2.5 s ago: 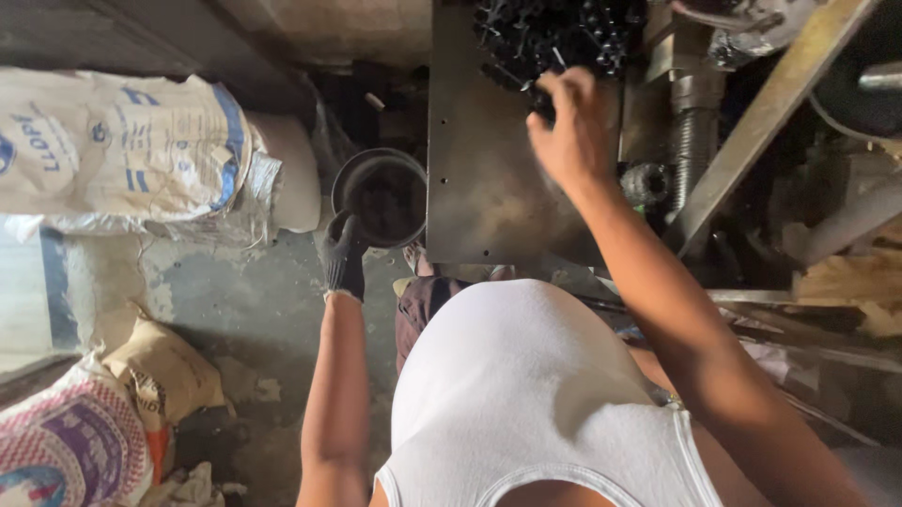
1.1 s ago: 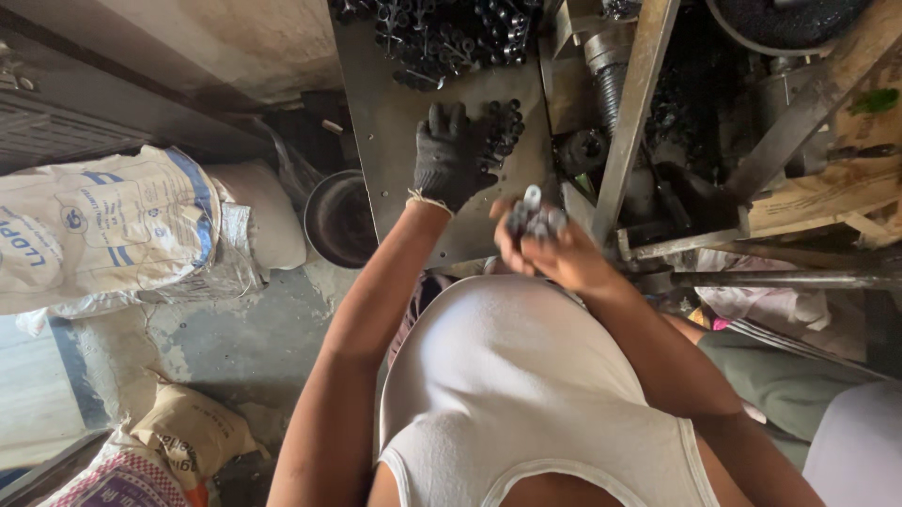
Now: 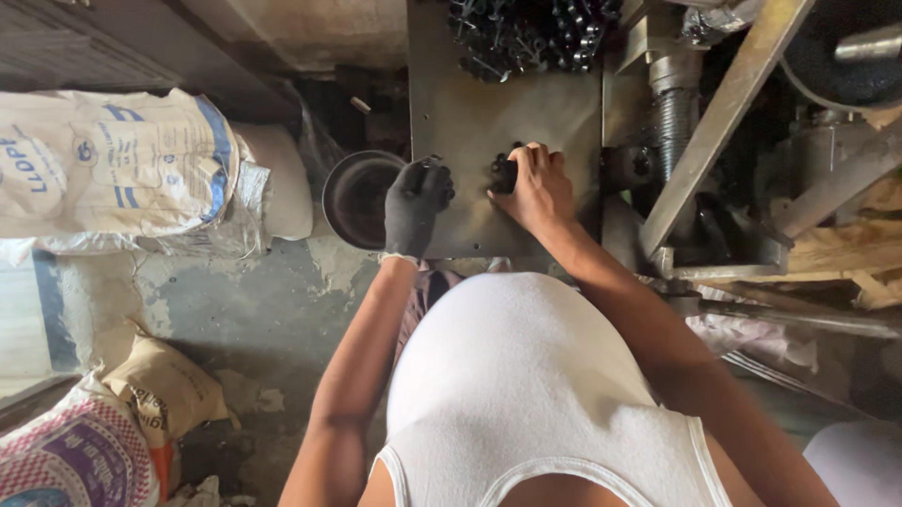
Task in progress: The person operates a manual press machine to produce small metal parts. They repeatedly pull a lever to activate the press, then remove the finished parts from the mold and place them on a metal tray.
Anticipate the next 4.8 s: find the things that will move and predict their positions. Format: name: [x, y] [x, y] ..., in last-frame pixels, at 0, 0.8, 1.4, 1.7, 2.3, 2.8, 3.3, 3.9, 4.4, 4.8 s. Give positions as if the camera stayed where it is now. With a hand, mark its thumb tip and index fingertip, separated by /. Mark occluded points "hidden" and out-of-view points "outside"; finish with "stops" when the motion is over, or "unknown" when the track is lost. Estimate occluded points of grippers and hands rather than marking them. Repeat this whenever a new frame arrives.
bunch of black molded parts: [435, 177] [339, 214] hidden hidden hidden hidden hidden hidden hidden hidden
bunch of black molded parts: [578, 34] [578, 34] [567, 28] [548, 89] [578, 160] [582, 168] [576, 163] [437, 212] hidden hidden
bunch of black molded parts: hidden hidden hidden hidden [532, 123] [529, 117] [497, 159] [366, 217] hidden hidden
left hand: [440, 167]/[444, 164] [320, 216]/[322, 209] [344, 235]/[335, 227] [347, 226]/[338, 219] [488, 102]/[476, 80] [526, 137]/[531, 109] [490, 171]/[493, 154] [385, 229]/[376, 205] [347, 227]/[335, 206] [465, 99]/[451, 65]
right hand: [496, 196]/[515, 160] [376, 202]/[379, 196] [538, 78]/[563, 0] [542, 123]/[548, 84] [586, 161]/[600, 152] [607, 171]/[602, 164] [605, 161]/[584, 167] [456, 204]/[438, 200] [437, 195]/[424, 182] [540, 161]/[511, 126]

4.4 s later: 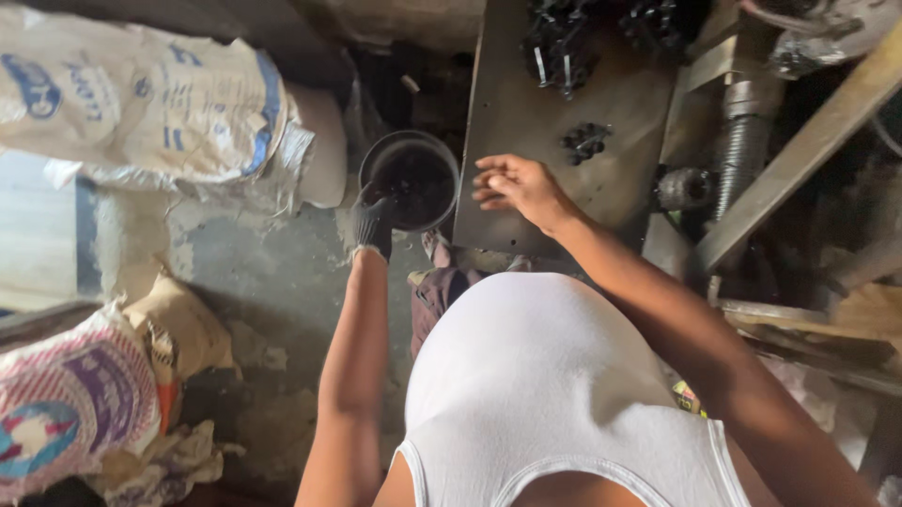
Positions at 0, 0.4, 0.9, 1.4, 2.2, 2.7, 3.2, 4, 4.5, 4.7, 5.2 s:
small cluster of black molded parts: [585, 141] [600, 131] [620, 206] [605, 166] [578, 175] [485, 185] hidden hidden hidden hidden hidden
bunch of black molded parts with stems: [560, 61] [560, 61] [582, 94] [550, 158] [509, 178] [438, 187] [404, 181] hidden hidden hidden hidden
bunch of black molded parts: hidden hidden hidden hidden hidden hidden hidden [690, 3] [628, 114] [647, 134] [652, 190]
left hand: [392, 196]/[384, 173] [547, 85]/[541, 47] [607, 118]/[600, 100] [540, 164]/[527, 125] [533, 188]/[512, 152] [445, 186]/[437, 164] [399, 190]/[402, 174] [365, 244]/[360, 235] [414, 190]/[409, 178] [443, 169]/[437, 154] [569, 149]/[568, 124]
right hand: [494, 179]/[482, 164] [605, 164]/[583, 123] [621, 216]/[640, 177] [621, 174]/[621, 150] [577, 174]/[575, 160] [481, 191]/[470, 173] [454, 172]/[451, 152] [630, 38]/outside [626, 117]/[643, 95] [665, 136]/[667, 129] [663, 188]/[667, 161]

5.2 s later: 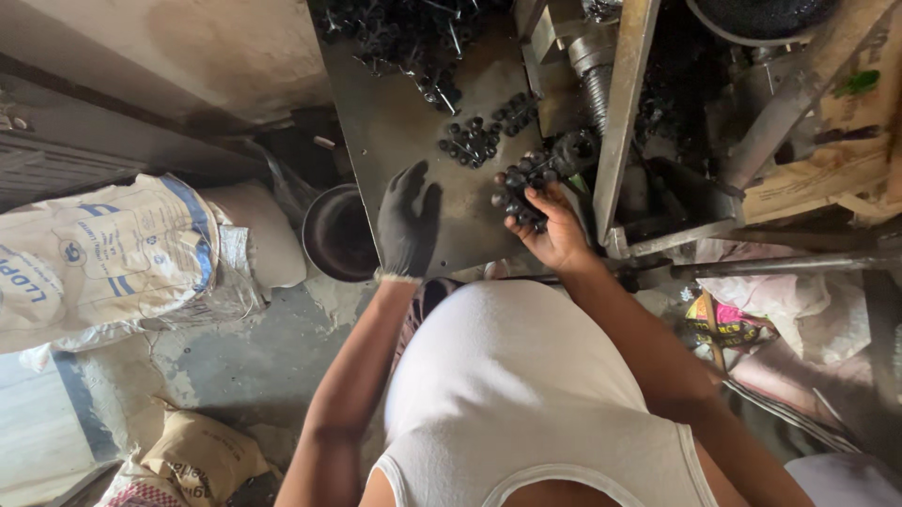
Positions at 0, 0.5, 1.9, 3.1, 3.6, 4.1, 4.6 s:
bunch of black molded parts: [526, 192] [514, 206] [495, 191] hidden hidden hidden hidden
bunch of black molded parts: [469, 142] [449, 161] [368, 236] hidden hidden hidden hidden
cluster of black molded rings: [514, 114] [514, 114] [514, 114] [514, 114] [508, 128] [437, 102] [489, 174]
bunch of black molded parts: hidden hidden hidden hidden hidden [348, 42] [404, 118]
left hand: [434, 189]/[422, 167] [468, 162]/[446, 155] [367, 235]/[363, 224] [308, 293]/[297, 281] [306, 247]/[294, 236] [385, 69]/[357, 32] [411, 135]/[404, 107]
right hand: [532, 188]/[529, 160] [526, 214]/[519, 163] [492, 202]/[493, 182] [378, 236]/[366, 213] [510, 137]/[488, 104] [435, 120]/[429, 80] [480, 182]/[488, 163]

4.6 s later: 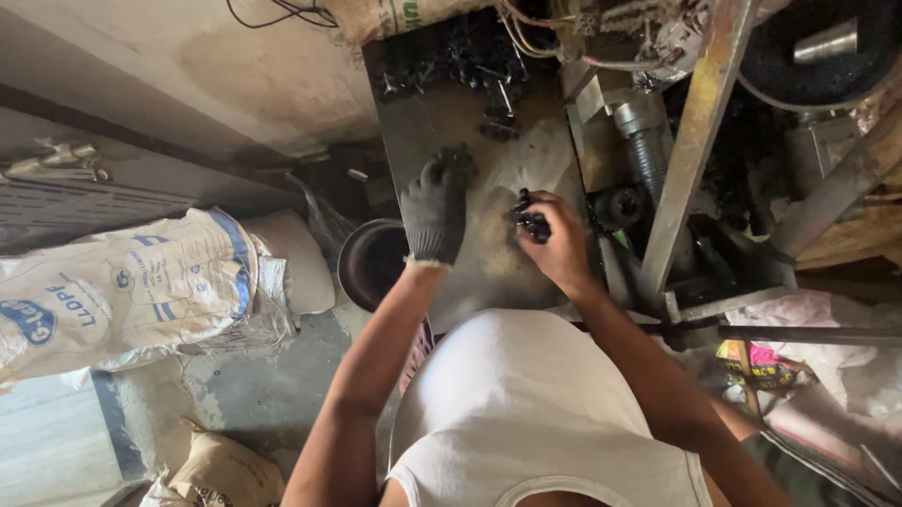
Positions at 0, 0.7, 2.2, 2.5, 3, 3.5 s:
cluster of black molded rings: [531, 218] [561, 239] [562, 248] [561, 246] [542, 239] [475, 262]
bunch of black molded parts: [454, 166] [454, 212] [491, 244] [481, 266] [482, 287] [465, 311]
left hand: [460, 182]/[455, 156] [452, 229]/[446, 208] [513, 263]/[498, 227] [504, 283]/[495, 250] [490, 300]/[487, 274] [486, 321]/[475, 301]
right hand: [523, 227]/[532, 209] [579, 234]/[563, 213] [578, 246]/[559, 227] [584, 242]/[548, 226] [555, 232]/[526, 223] [482, 266]/[464, 252]

